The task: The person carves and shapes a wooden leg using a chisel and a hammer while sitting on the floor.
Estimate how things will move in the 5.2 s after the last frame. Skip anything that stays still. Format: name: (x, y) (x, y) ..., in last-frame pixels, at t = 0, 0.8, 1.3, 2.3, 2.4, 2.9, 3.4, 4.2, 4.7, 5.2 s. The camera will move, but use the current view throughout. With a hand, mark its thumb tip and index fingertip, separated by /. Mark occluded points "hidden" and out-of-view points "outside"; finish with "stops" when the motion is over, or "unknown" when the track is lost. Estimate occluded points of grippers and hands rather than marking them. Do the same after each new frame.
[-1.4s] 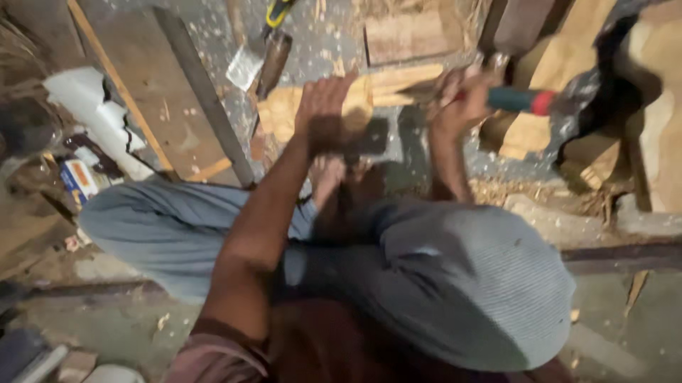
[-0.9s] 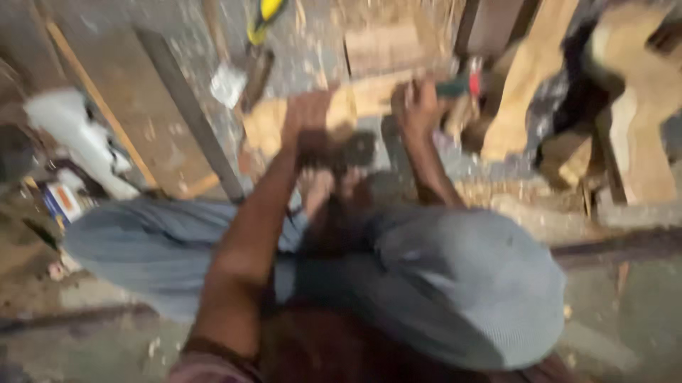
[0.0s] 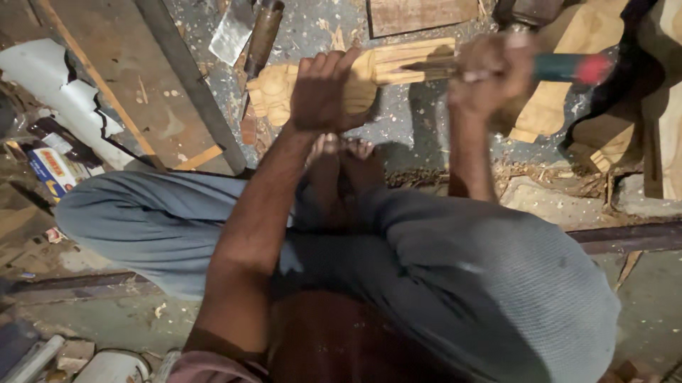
file with green and red handle: (543, 67) (489, 60) (499, 67) (491, 51) (491, 53) (485, 53) (469, 102) (457, 64) stops
left hand: (377, 112)/(355, 46) (368, 110)/(355, 46) (364, 111)/(352, 51) (359, 105)/(353, 45) (357, 106)/(350, 44) (358, 112)/(347, 56) (370, 112)/(350, 54) (363, 116)/(351, 53) (359, 118)/(348, 51) (366, 115)/(348, 52)
right hand: (515, 39)/(492, 56) (464, 43)/(463, 57) (479, 43)/(468, 62) (466, 36)/(460, 58) (468, 43)/(459, 62) (457, 40)/(457, 56) (449, 103)/(463, 95) (398, 94)/(403, 74) (403, 80)/(405, 72) (409, 87)/(415, 73)

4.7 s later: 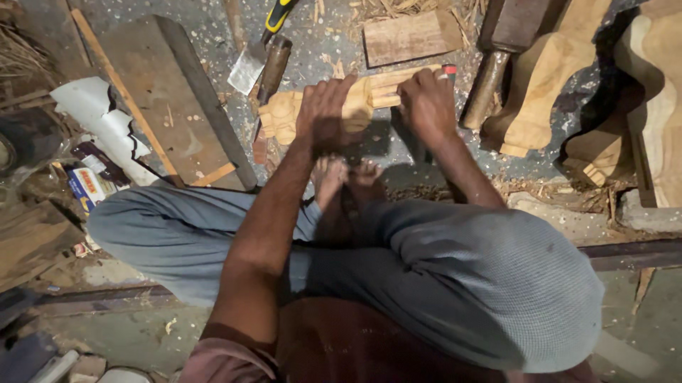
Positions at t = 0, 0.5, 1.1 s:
right hand: (402, 99)/(403, 92) (407, 106)/(412, 93) (409, 108)/(411, 105)

